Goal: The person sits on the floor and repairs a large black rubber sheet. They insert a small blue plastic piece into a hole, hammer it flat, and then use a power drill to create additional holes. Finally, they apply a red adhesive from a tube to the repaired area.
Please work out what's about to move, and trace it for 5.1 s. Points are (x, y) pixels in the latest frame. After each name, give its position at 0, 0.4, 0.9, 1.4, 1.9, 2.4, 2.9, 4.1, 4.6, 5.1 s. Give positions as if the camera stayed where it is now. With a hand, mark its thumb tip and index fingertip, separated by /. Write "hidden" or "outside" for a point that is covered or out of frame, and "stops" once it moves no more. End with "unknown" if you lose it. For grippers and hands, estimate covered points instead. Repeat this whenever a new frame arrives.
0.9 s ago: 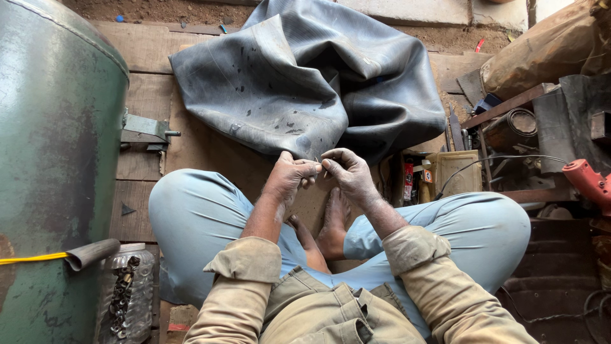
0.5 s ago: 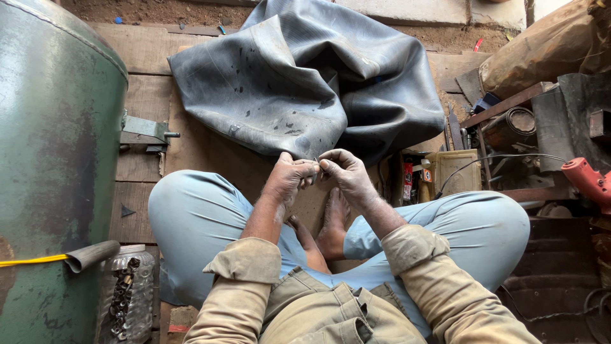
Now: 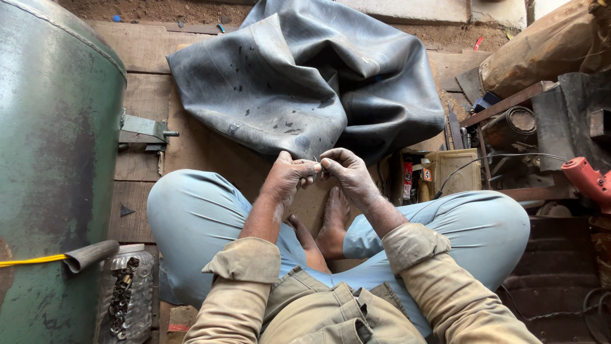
right hand: (326, 161)/(321, 158) (324, 162)/(321, 159) (326, 160)/(325, 157) (324, 161)/(323, 157) (328, 159)/(321, 163) (335, 155)/(331, 157) (435, 103)/(436, 96) (336, 160)/(333, 154) (332, 163)/(329, 160) (334, 157)/(330, 153)

